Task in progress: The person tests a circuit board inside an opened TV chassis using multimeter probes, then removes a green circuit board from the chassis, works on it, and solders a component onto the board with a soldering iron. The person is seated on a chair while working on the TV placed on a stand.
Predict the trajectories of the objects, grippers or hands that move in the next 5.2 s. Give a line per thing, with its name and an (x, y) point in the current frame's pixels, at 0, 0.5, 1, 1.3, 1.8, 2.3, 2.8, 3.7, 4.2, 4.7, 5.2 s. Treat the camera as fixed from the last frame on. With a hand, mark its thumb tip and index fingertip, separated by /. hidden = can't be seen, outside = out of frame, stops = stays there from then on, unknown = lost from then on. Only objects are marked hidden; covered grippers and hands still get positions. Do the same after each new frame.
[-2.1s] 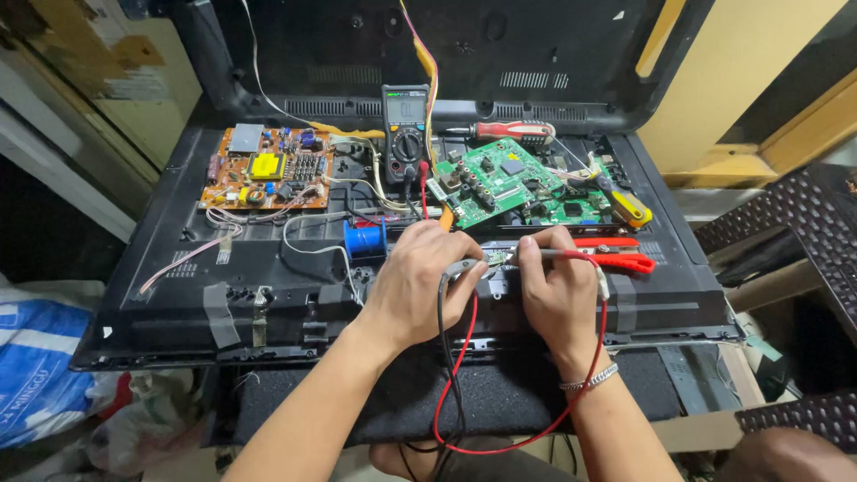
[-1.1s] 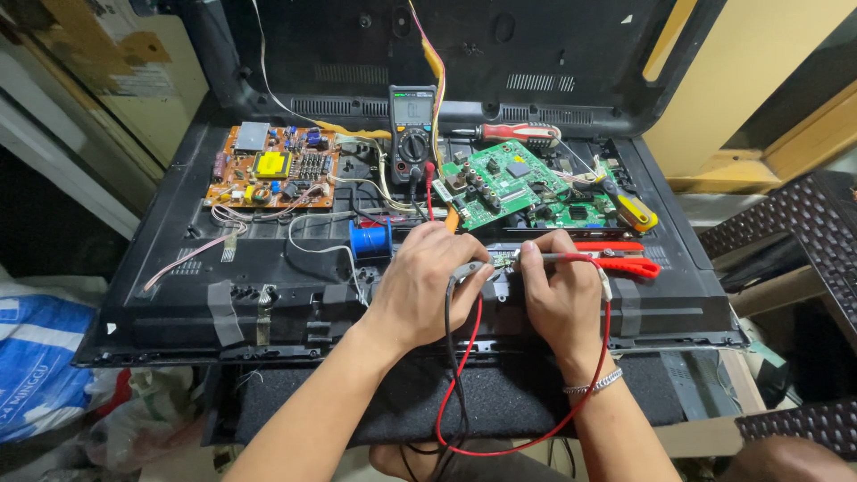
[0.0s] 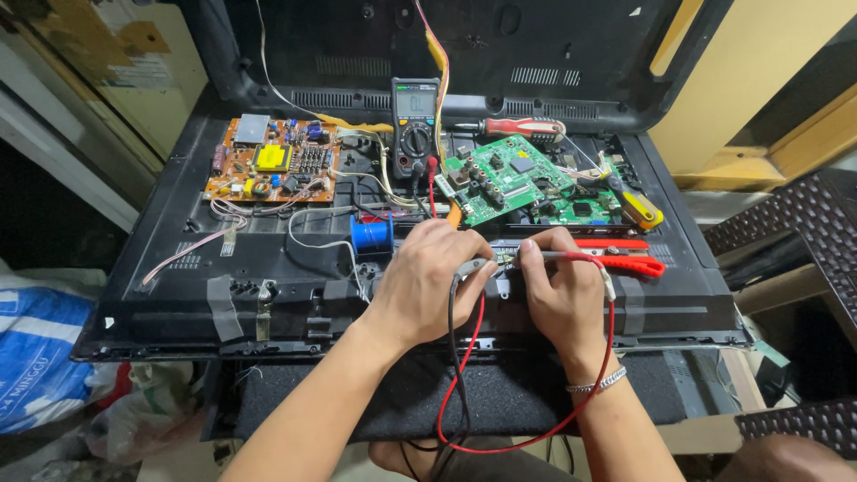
gray multimeter probe with black lead: (473, 266) (474, 264) (474, 264) (474, 264) (467, 237) (467, 228) (466, 224) (462, 227) (457, 237) stops
left hand: (489, 267)/(481, 259) (492, 266)/(482, 259) (491, 265)/(481, 257) (490, 266)/(479, 257) (490, 245)/(478, 238) (492, 242)/(481, 237) (492, 237)/(481, 236) (490, 236)/(480, 234) (477, 247)/(467, 244) stops

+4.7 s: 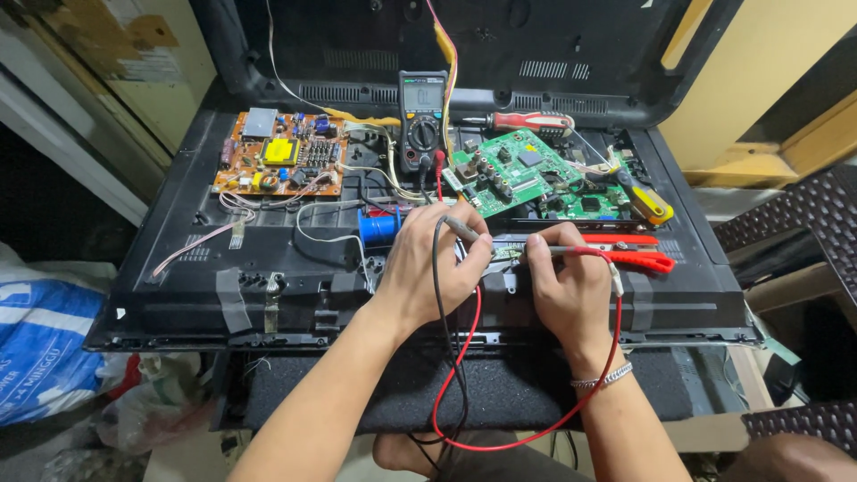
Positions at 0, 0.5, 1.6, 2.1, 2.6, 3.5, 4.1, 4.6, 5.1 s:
gray multimeter probe with red lead: (554, 250) (555, 251) (546, 257) (546, 257) (550, 265) (543, 250) (552, 247) (554, 267) (546, 267)
right hand: (534, 237)/(538, 242) (534, 236)/(536, 244) (519, 248)/(524, 247) (520, 248)/(525, 247) (521, 254)/(525, 254) (518, 244)/(527, 247) (522, 243)/(529, 248) (526, 259)/(533, 261) (521, 256)/(529, 258)

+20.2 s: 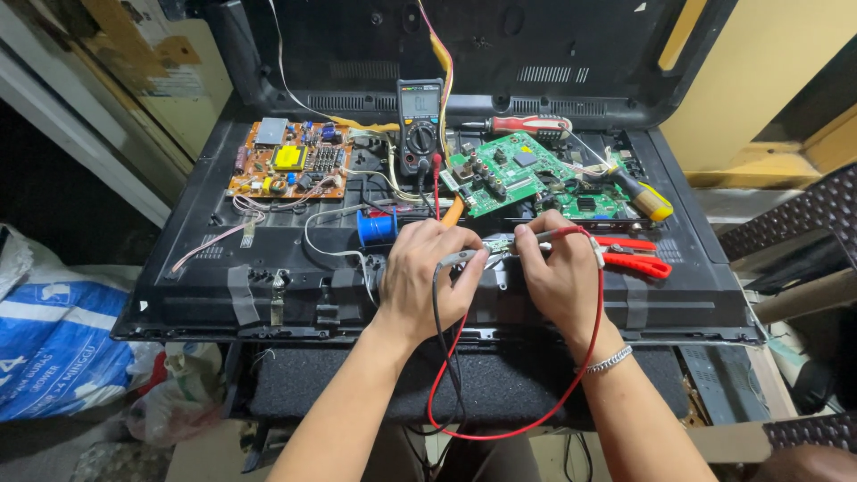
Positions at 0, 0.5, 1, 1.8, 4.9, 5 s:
gray multimeter probe with red lead: (541, 237) (542, 238) (543, 238) (545, 238) (505, 448) (515, 464)
right hand: (520, 227)/(528, 234) (521, 227)/(527, 235) (522, 226)/(528, 234) (525, 225)/(531, 234) (526, 474)/(526, 450) outside/(536, 467)

